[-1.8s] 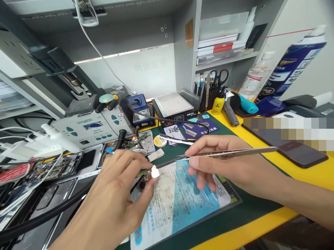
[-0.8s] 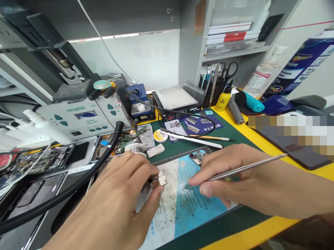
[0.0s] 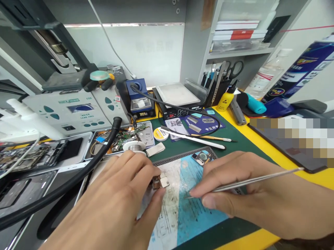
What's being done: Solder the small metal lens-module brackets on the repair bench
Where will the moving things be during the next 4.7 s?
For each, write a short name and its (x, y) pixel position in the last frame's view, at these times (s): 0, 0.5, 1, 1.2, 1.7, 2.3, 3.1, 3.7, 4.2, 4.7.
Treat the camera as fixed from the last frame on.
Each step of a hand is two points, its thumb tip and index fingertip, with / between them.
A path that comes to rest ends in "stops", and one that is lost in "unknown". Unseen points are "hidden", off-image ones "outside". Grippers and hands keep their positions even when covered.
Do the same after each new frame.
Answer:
metal tweezers: (245, 182) (242, 161) (238, 166) (242, 153) (239, 148) (236, 166) (230, 165) (233, 158) (229, 155) (224, 143)
phone camera module with flex connectors: (158, 182) (158, 183) (158, 182) (158, 183) (149, 172) (162, 179) stops
left hand: (160, 187)/(161, 176) (167, 186)/(163, 177) (160, 187)/(161, 182) (158, 188)/(159, 182) (149, 173)/(159, 164) (165, 183)/(166, 177) (153, 189)/(159, 179) (171, 183)/(180, 180) (172, 185)/(183, 191) (146, 168)/(160, 168)
right hand: (199, 201)/(196, 213) (201, 184)/(196, 186) (198, 179)/(191, 183) (199, 168)/(192, 168) (202, 158)/(196, 156) (196, 176)/(188, 180) (195, 172)/(185, 177) (202, 173)/(189, 175) (207, 167)/(194, 171) (214, 141)/(201, 147)

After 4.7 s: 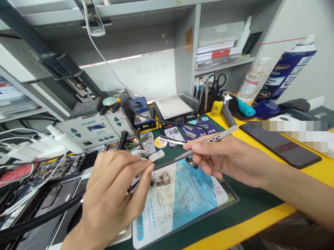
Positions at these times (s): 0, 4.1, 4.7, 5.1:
metal tweezers: (198, 147) (227, 111) (210, 120) (201, 126)
small metal bracket: (151, 163) hidden (171, 162) (152, 168)
left hand: (145, 169)/(154, 168) (124, 222)/(120, 238) (166, 171)/(167, 170) (150, 166)/(149, 177)
right hand: (189, 146)/(185, 150) (213, 121)/(215, 125) (202, 124)/(202, 126) (208, 127)/(203, 127)

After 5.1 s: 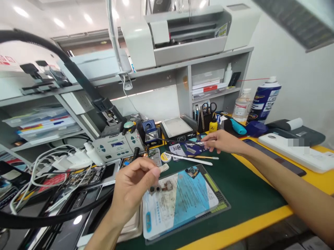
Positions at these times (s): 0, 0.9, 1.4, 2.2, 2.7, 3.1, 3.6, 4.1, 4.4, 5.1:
metal tweezers: (199, 143) (201, 146) (194, 151) stops
black soldering iron: hidden hidden hidden (182, 110) (198, 156) (197, 164) (200, 167) stops
left hand: (158, 168)/(157, 177) (171, 190)/(172, 187) (164, 187)/(164, 189) stops
right hand: (205, 145)/(201, 145) (206, 147)/(207, 148) (155, 156)/(156, 154) (178, 109)/(177, 112) (193, 155)/(196, 159) (188, 174)/(197, 174) (193, 177)/(191, 175) (194, 181)/(192, 177) stops

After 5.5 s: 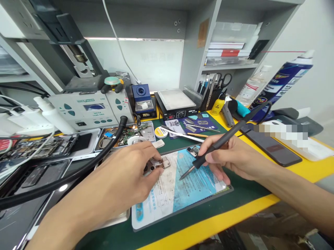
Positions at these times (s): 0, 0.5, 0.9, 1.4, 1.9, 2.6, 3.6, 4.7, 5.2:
black soldering iron: (213, 148) (212, 148) (212, 148) (213, 149) (213, 148) (213, 148) (213, 148) (213, 148) (223, 141)
right hand: (203, 161)/(200, 157) (203, 161)/(200, 157) (203, 161)/(200, 157) (203, 161)/(200, 157) (204, 161)/(202, 157) (202, 159)/(200, 156) (203, 159)/(200, 156) (204, 158)/(200, 155) (213, 142)/(211, 150)

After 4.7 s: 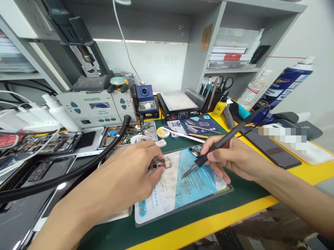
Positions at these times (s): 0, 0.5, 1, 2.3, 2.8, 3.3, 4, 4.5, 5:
black soldering iron: (215, 148) (225, 142) (232, 158) (232, 162) (233, 164) (228, 166) (233, 161) (236, 166) (236, 167)
phone camera module with flex connectors: (161, 164) (161, 164) (160, 164) (162, 165) (165, 169) (165, 169) (165, 169) (165, 168) hidden
right hand: (205, 157)/(202, 155) (215, 142)/(213, 150) (213, 170)/(213, 163) (213, 174)/(213, 169) (210, 172)/(208, 167) (207, 173)/(201, 171) (210, 172)/(208, 166) (214, 176)/(213, 173) (215, 177)/(214, 175)

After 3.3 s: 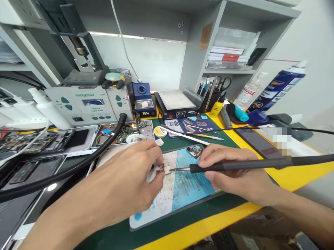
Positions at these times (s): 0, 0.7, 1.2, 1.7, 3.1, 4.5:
black soldering iron: (227, 166) (232, 161) (235, 166) (235, 167) (231, 165) (238, 168)
right hand: (205, 174)/(200, 171) (208, 172)/(207, 167) (213, 176)/(212, 173) (214, 177)/(212, 176) (208, 173)/(205, 169) (213, 176)/(212, 177)

